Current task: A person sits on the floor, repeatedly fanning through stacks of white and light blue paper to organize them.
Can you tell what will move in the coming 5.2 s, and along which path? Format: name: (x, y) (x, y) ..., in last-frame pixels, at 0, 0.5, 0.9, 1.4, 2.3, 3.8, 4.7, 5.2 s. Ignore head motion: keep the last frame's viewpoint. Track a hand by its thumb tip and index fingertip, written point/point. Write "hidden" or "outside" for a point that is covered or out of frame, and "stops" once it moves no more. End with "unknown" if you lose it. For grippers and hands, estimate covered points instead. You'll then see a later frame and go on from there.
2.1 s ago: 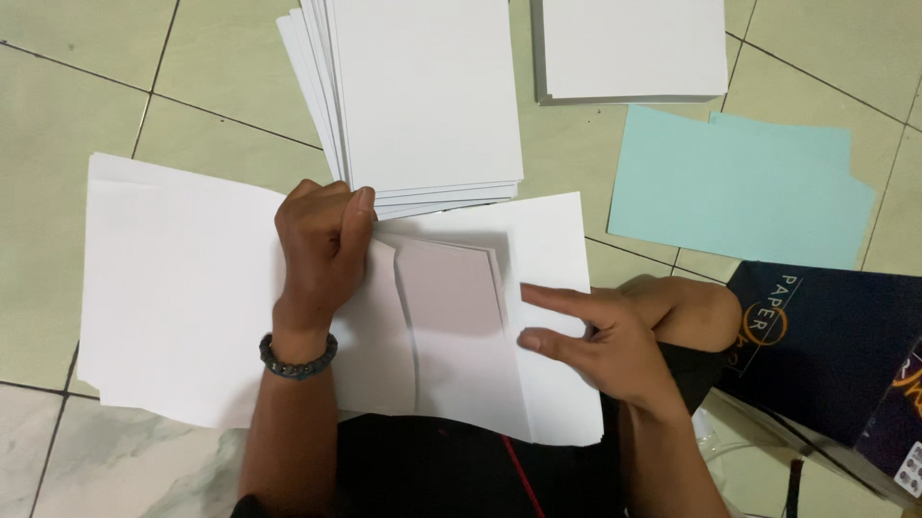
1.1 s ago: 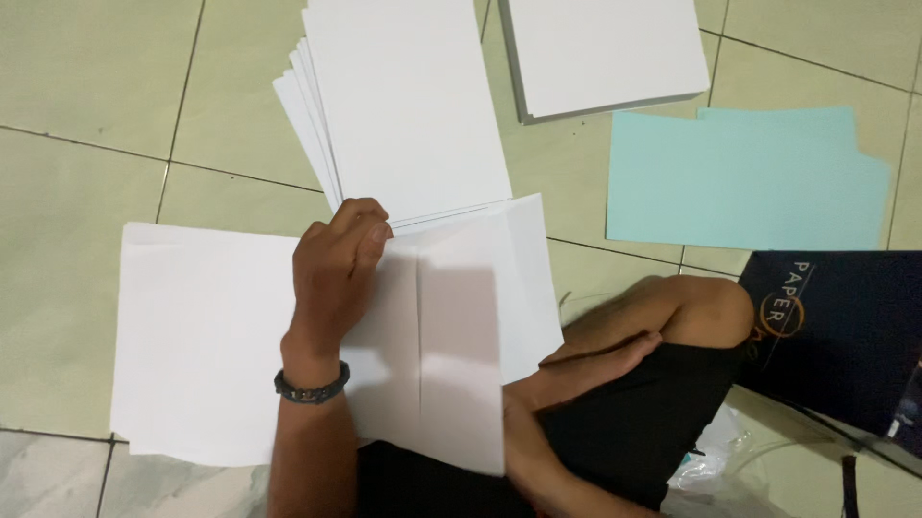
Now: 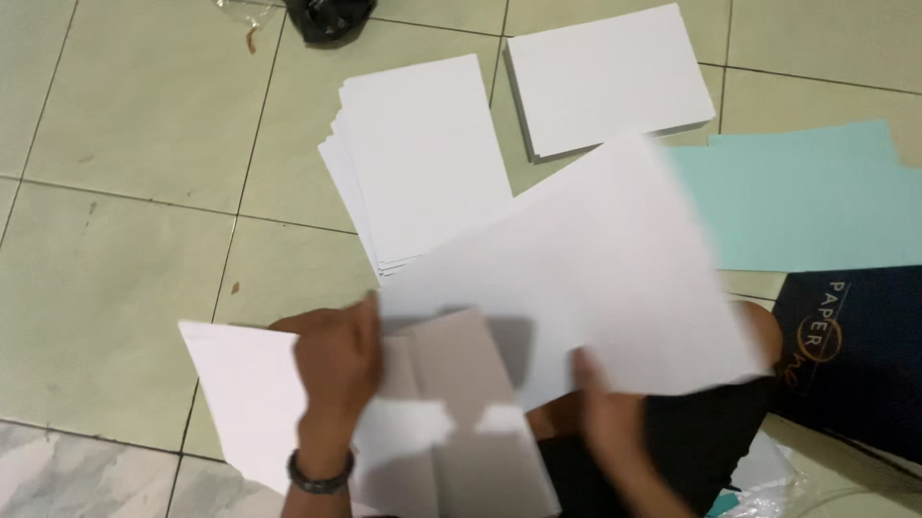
thin bundle of white paper: (569, 288) (714, 183) (632, 234) (575, 227) (543, 187) (565, 232) (591, 240) (556, 200)
light blue paper sheet: (785, 206) (785, 206) (785, 206) (785, 206) (740, 203) (601, 147) (611, 215) (534, 128)
left hand: (370, 300)/(371, 339) (431, 288)/(429, 270) (499, 250)/(503, 226) (507, 241)/(491, 241) (479, 234)/(477, 232) (501, 250)/(472, 221) (511, 252)/(498, 247) (483, 237)/(461, 213)
right hand: (583, 355)/(613, 331) (731, 274)/(784, 246) (634, 267)/(667, 240) (610, 246)/(637, 225) (611, 243)/(663, 211) (629, 252)/(658, 231) (612, 262)/(635, 238) (607, 249)/(619, 219)

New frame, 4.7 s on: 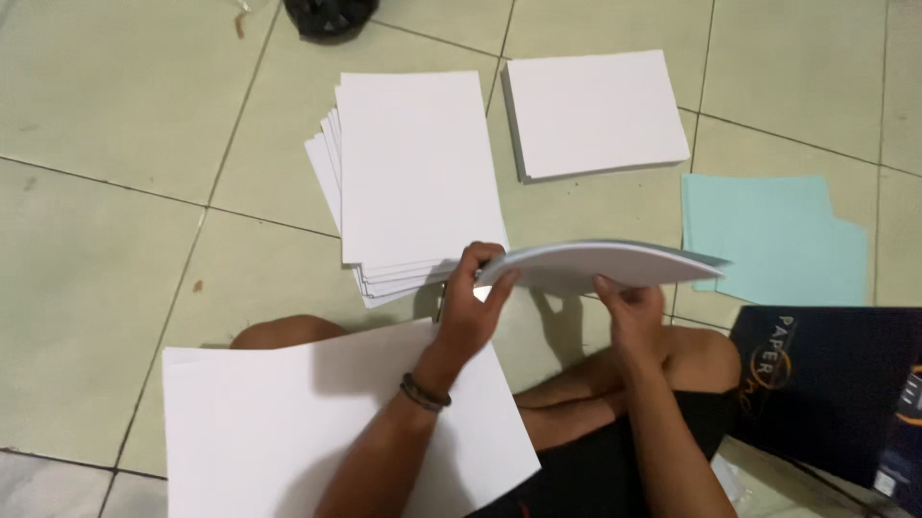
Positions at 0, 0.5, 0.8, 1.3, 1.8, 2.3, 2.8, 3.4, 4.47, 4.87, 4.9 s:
thin bundle of white paper: (594, 268) (566, 226) (467, 159) (413, 184) (405, 186) (391, 173) (350, 138) (375, 163) stops
light blue paper sheet: (605, 245) (541, 155) (520, 146) (488, 130) (459, 116) (448, 115) (415, 87) (442, 138) stops
fanned pile of white paper: (415, 178) (415, 178) (415, 178) (415, 178) (399, 197) (390, 186) (349, 150) (371, 174) stops
loose stack of white paper: (339, 432) (339, 432) (339, 432) (339, 432) (339, 432) (339, 432) (339, 432) (361, 429) (361, 424) (367, 406) (367, 400)
left hand: (510, 272)/(498, 266) (484, 255)/(459, 230) (372, 227)/(361, 206) (361, 227)/(324, 217) (391, 235)/(345, 230) (387, 229)/(351, 245) (304, 216)/(278, 200) (337, 285)/(357, 280) (339, 367)/(337, 311) (406, 289)/(376, 328) (403, 279)/(378, 322)
right hand: (596, 289)/(617, 267) (596, 276)/(608, 249) (567, 228)/(565, 214) (492, 216)/(520, 196) (471, 186)/(500, 181) (466, 191)/(478, 208) (463, 185)/(462, 204) (466, 392)/(458, 388) (469, 376)/(465, 376) (481, 361)/(478, 356) (487, 350)/(483, 345)

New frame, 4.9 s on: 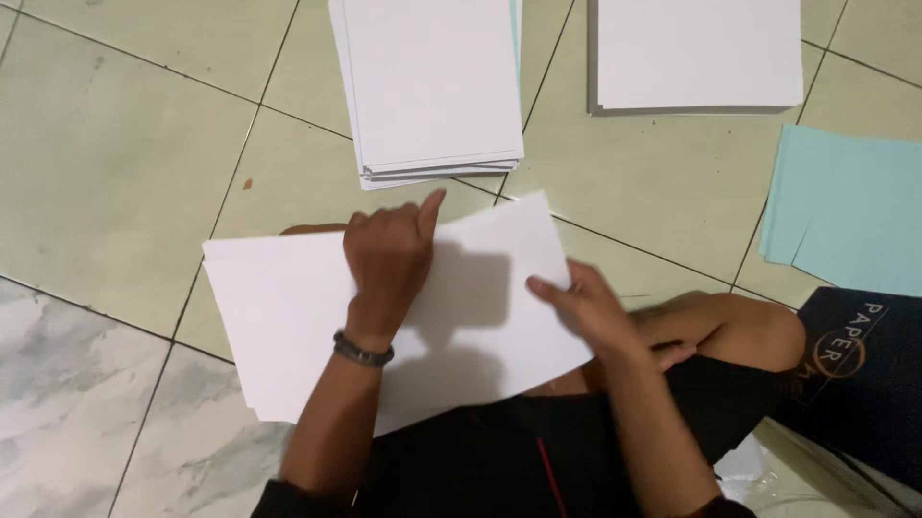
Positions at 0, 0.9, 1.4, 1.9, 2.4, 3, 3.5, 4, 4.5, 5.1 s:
loose stack of white paper: (396, 319) (410, 287) (402, 295) (407, 292) (409, 297) (403, 290) (398, 291) (395, 291) (375, 290) (397, 288)
left hand: (444, 202)/(415, 244) (406, 160)/(397, 192) (411, 166)/(404, 202) (388, 211)/(366, 230) (389, 175)/(393, 228) (370, 181)/(381, 237) (362, 182)/(377, 235) (378, 162)/(367, 220) (386, 166)/(372, 215) (388, 170)/(370, 216)
right hand: (523, 288)/(519, 282) (492, 310)/(508, 297) (498, 292)/(508, 293) (521, 291)/(502, 282) (509, 284)/(525, 295) (488, 283)/(533, 270) (492, 326)/(508, 297) (478, 341)/(484, 314) (489, 315)/(511, 296) (591, 322)/(581, 291)

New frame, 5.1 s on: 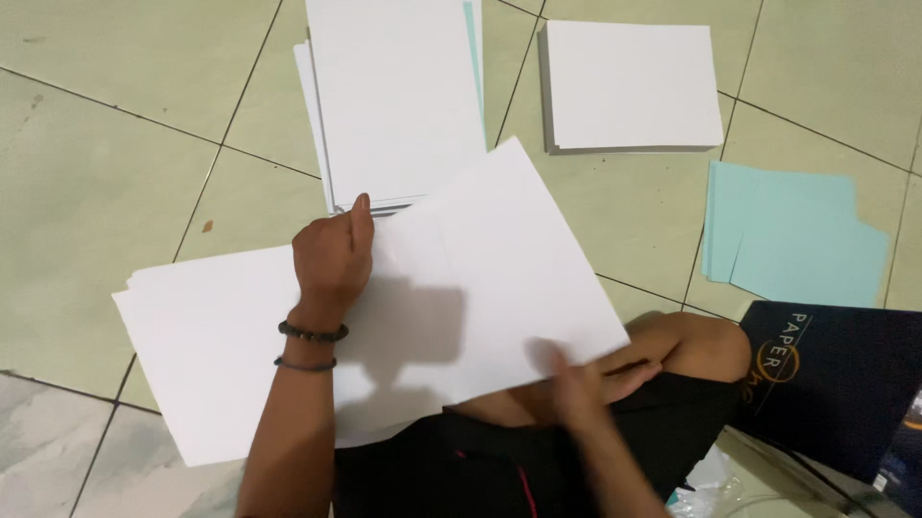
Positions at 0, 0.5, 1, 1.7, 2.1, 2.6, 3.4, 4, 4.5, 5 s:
loose stack of white paper: (367, 324) (368, 349) (355, 349) (353, 351) (354, 350) (348, 349) stops
thin bundle of white paper: hidden hidden hidden (574, 322) (572, 317) (565, 310) (564, 311) (562, 318) (564, 315) (558, 312)
left hand: (360, 207)/(342, 253) (367, 232)/(358, 272) (363, 234)/(352, 274) stops
right hand: (562, 346)/(549, 316) (604, 385)/(558, 350) (589, 416)/(547, 370) (578, 365)/(587, 273) (583, 393)/(562, 348) (580, 375)/(560, 336) (568, 367)/(553, 315) (566, 364)/(557, 305) (560, 388)/(552, 338) (553, 381)/(541, 332)

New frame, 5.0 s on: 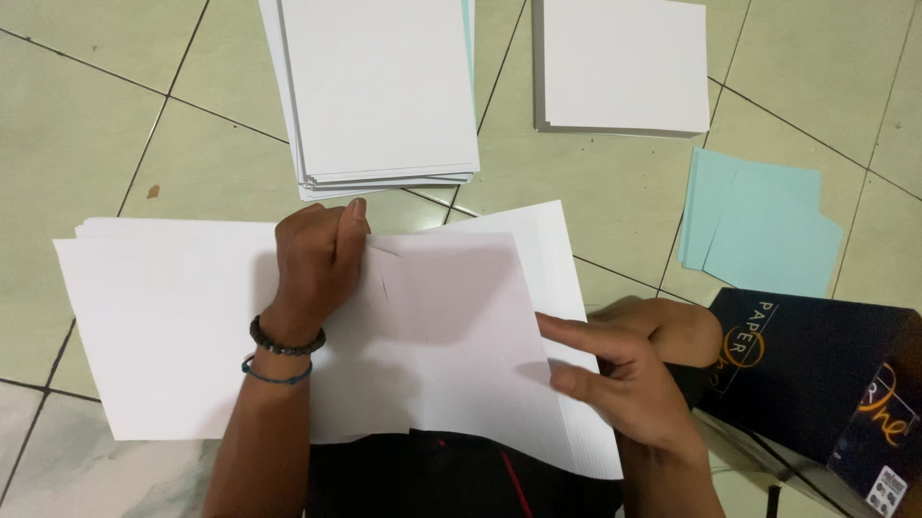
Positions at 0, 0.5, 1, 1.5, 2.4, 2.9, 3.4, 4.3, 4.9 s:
thin bundle of white paper: (559, 302) (555, 296) (558, 299) (551, 299) (550, 297) (547, 295) (546, 293) (550, 295) (546, 316)
left hand: (355, 208)/(331, 254) (354, 206)/(328, 252) (355, 206)/(329, 250) (355, 207)/(328, 251) (356, 208)/(331, 251) (356, 209)/(330, 252) (352, 202)/(357, 254) stops
right hand: (550, 373)/(539, 321) (555, 351)/(540, 306) (542, 373)/(538, 318) (536, 377)/(527, 316) (528, 380)/(525, 316) (534, 358)/(518, 309) (537, 364)/(532, 296) (539, 365)/(527, 308) (537, 356)/(529, 286)

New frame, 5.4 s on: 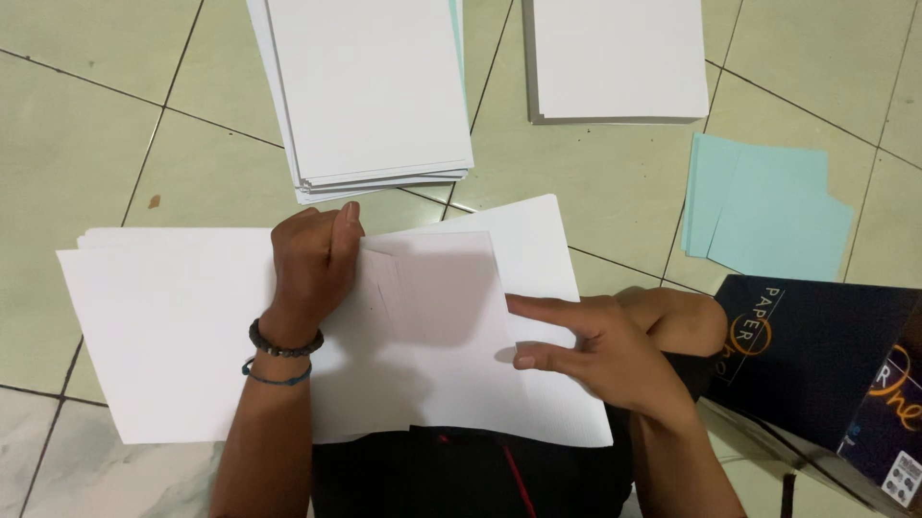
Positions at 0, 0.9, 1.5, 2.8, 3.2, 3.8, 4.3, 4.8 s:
loose stack of white paper: (310, 338) (312, 332) (323, 334) (399, 366) stops
thin bundle of white paper: (540, 291) (518, 238) (488, 273) (736, 245) (710, 212) (640, 205) (627, 206) (647, 195)
left hand: (344, 205)/(353, 257) (361, 202)/(365, 247) (356, 213)/(376, 233) (444, 246)/(444, 222) (585, 201)/(598, 172) (582, 185)/(568, 173) (569, 208)/(559, 190) (568, 199)/(560, 185)
right hand: (534, 361)/(518, 303) (530, 313)/(545, 216) (491, 404)/(481, 382) (751, 290)/(788, 270) (689, 262)/(727, 237) (660, 226)/(679, 208) (626, 240)/(642, 217) (660, 231)/(666, 206)

